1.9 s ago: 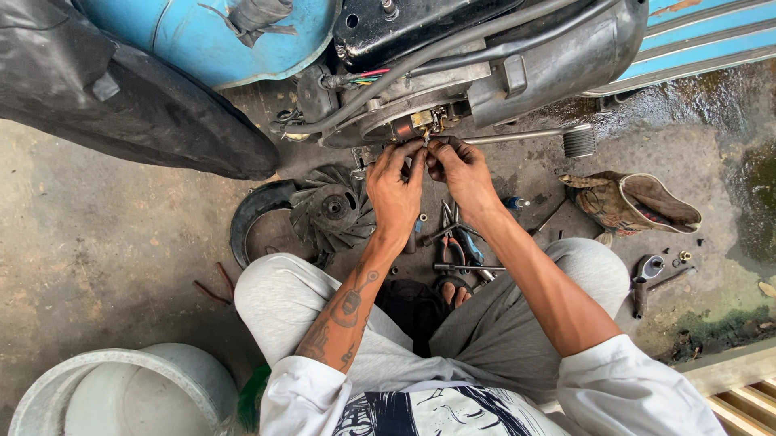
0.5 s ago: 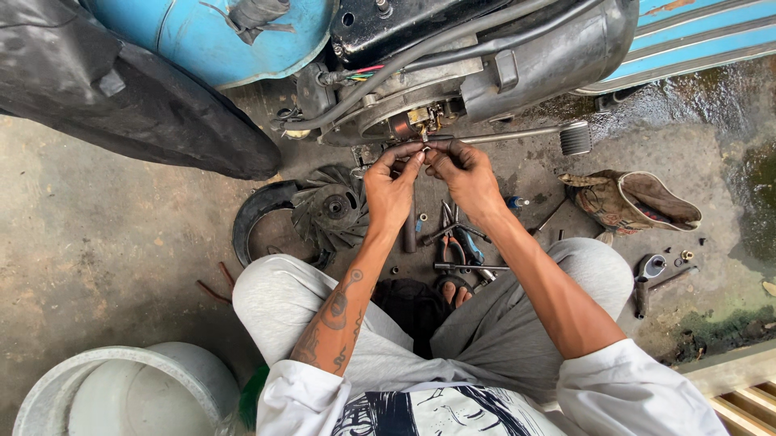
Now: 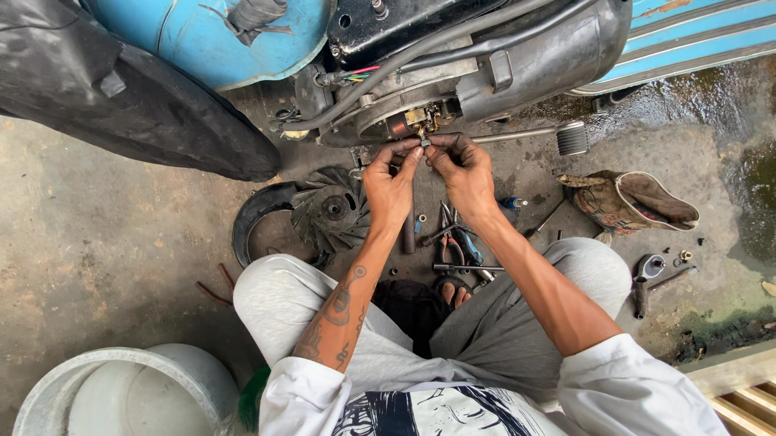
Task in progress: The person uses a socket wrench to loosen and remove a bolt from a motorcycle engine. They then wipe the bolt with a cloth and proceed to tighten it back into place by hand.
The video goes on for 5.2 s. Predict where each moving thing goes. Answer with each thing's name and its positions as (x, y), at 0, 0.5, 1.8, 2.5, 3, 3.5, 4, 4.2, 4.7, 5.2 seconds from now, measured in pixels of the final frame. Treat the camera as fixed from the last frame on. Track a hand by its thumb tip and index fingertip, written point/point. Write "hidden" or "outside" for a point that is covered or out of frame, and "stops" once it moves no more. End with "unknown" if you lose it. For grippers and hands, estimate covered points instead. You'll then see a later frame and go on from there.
right hand: (427, 151)/(429, 141) (427, 143)/(428, 143) (421, 144)/(423, 151) (423, 147)/(423, 153) (424, 146)/(423, 152) (420, 146)/(422, 151) (422, 144)/(424, 149) (421, 144)/(423, 148) (423, 148)/(422, 157) (422, 148)/(423, 157)

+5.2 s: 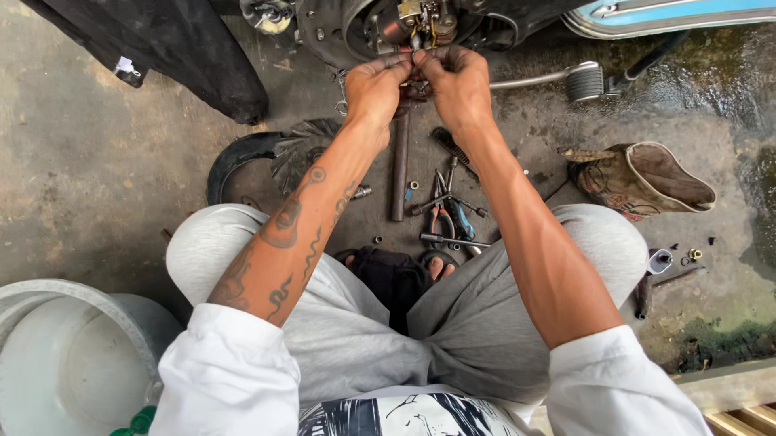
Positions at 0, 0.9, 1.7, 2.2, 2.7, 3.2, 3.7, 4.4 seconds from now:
left hand: (411, 66)/(414, 57) (413, 60)/(417, 63) (410, 61)/(414, 62) (411, 60)/(413, 61) (411, 60)/(415, 63) (409, 61)/(415, 64) (397, 90)/(424, 60) (387, 89)/(412, 57)

